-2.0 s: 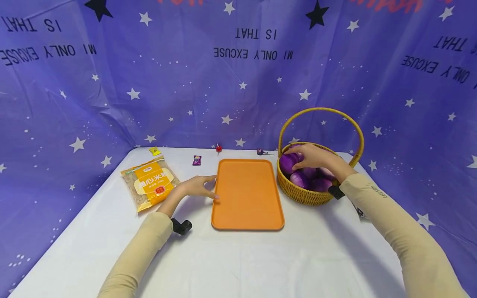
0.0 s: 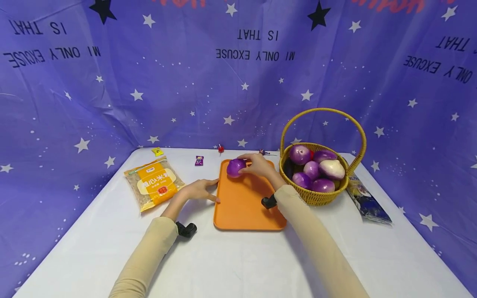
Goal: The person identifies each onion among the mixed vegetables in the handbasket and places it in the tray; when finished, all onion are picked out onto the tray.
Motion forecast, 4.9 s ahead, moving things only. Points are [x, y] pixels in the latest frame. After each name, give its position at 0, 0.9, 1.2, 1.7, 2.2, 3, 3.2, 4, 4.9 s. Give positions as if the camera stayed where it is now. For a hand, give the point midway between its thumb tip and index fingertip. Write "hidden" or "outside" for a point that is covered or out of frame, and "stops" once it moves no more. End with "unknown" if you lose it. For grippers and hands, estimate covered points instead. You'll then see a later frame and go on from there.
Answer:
white onion: [332, 169] [332, 169] [332, 169] [332, 169] [332, 169] [331, 168] [331, 168] [313, 159] [258, 161]
right hand: [236, 165] [236, 160] [241, 158] [276, 160] [318, 155] [330, 164] [331, 164] [314, 158] [258, 160]

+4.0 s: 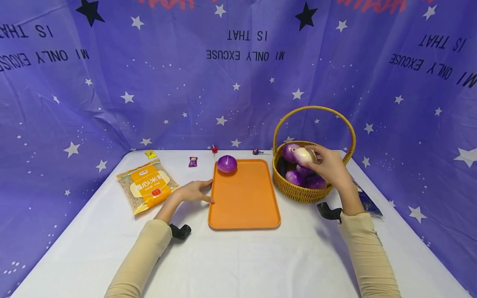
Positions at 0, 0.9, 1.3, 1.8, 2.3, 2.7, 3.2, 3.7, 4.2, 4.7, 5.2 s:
white onion: [304, 156] [249, 161] [244, 159] [244, 161] [245, 165] stops
right hand: [305, 156] [250, 160] [243, 159] [244, 161] [243, 162] [248, 161] [269, 159] [285, 151] [290, 148] [288, 151] [290, 147]

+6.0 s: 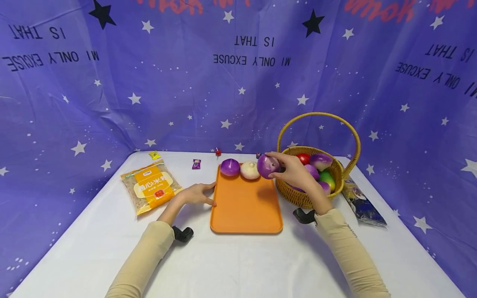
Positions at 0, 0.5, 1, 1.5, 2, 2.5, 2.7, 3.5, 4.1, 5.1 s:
purple onion with pale top: [268, 166] [244, 179] [238, 180] [234, 182] stops
flat purple and white onion: [321, 161] [321, 161] [321, 161] [321, 161] [321, 161] [321, 161] [321, 161] [320, 159] [319, 159] [305, 159]
right hand: [267, 166] [242, 178] [235, 179] [235, 179] [245, 179] [275, 169] [289, 166] [317, 160] [317, 161] [302, 158]

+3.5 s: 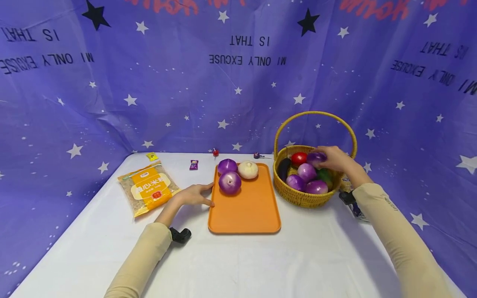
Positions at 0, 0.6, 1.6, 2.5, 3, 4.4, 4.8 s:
flat purple and white onion: [317, 158] [316, 157] [302, 158] [258, 175] [253, 182] stops
right hand: [314, 159] [314, 160] [299, 157] [255, 175] [250, 180] [282, 171] [290, 177]

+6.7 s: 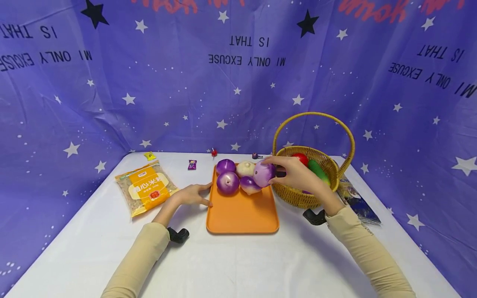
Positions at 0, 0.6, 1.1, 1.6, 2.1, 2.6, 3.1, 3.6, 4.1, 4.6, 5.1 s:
large pale lilac onion: [264, 174] [239, 189] [233, 198] [236, 198] [244, 200] stops
round violet onion: [296, 172] [296, 172] [296, 172] [296, 172] [296, 172] [296, 172] [296, 172] [296, 173] [296, 173] [296, 170] [296, 161]
right hand: [264, 175] [238, 189] [232, 197] [237, 197] [243, 194] [271, 181] [291, 170] [293, 170] [292, 172] [292, 168] [293, 159]

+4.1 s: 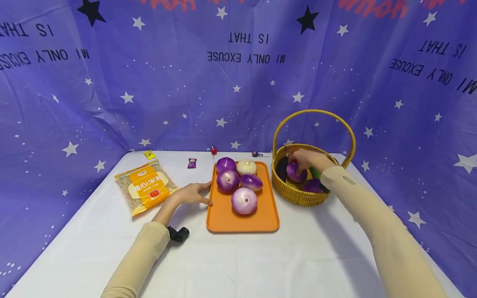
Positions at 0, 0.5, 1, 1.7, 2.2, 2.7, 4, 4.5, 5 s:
round violet onion: [297, 171] [297, 168] [296, 159] [273, 176] [263, 192] [261, 199] [257, 201] stops
right hand: [292, 170] [293, 166] [293, 157] [272, 175] [261, 191] [259, 196] [291, 181] [303, 183] [307, 188]

